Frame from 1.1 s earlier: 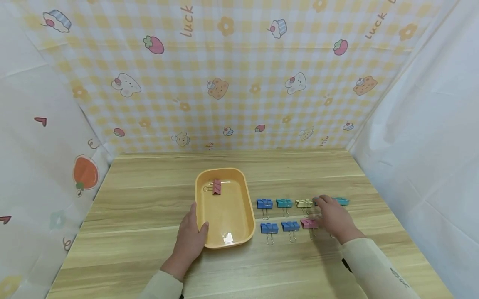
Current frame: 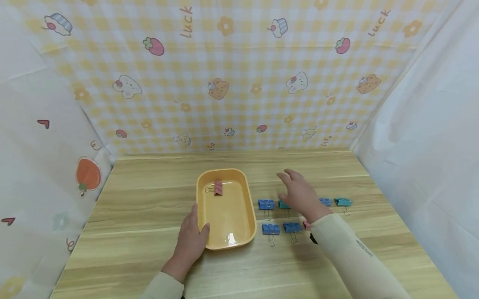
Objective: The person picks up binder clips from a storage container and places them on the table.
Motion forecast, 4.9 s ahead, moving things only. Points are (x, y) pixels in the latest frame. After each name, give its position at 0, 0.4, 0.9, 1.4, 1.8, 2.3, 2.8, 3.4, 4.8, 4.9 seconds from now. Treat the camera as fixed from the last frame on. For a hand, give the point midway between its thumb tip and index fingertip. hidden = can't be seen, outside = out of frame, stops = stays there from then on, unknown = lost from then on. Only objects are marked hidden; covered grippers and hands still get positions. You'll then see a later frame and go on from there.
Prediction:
right hand: (276, 185) (261, 181) (241, 179) (226, 181) (217, 181) (213, 186) (213, 191) (210, 195) stops

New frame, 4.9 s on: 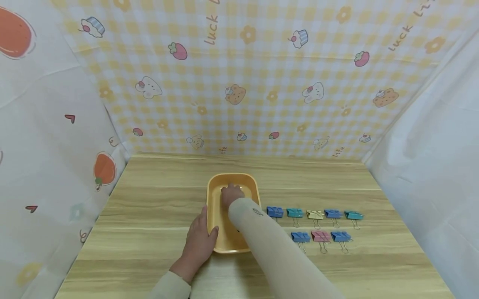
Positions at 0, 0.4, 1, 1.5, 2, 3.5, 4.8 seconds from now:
pink binder clip: hidden hidden hidden hidden hidden (264, 187) (314, 201)
right hand: (221, 198) (222, 198) (223, 196) (221, 193) (224, 188) (262, 188) (312, 203)

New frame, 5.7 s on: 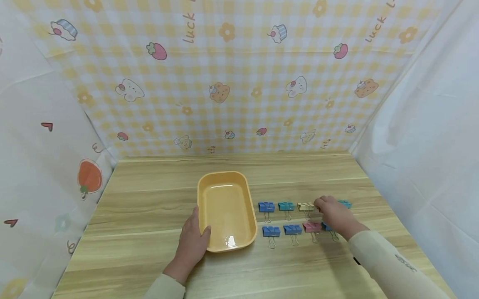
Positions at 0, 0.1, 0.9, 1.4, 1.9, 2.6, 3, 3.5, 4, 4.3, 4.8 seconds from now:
right hand: (319, 213) (321, 214) (337, 220) (345, 224) (346, 227) (343, 226) (341, 225) (340, 223) (339, 222) (340, 223) (344, 222)

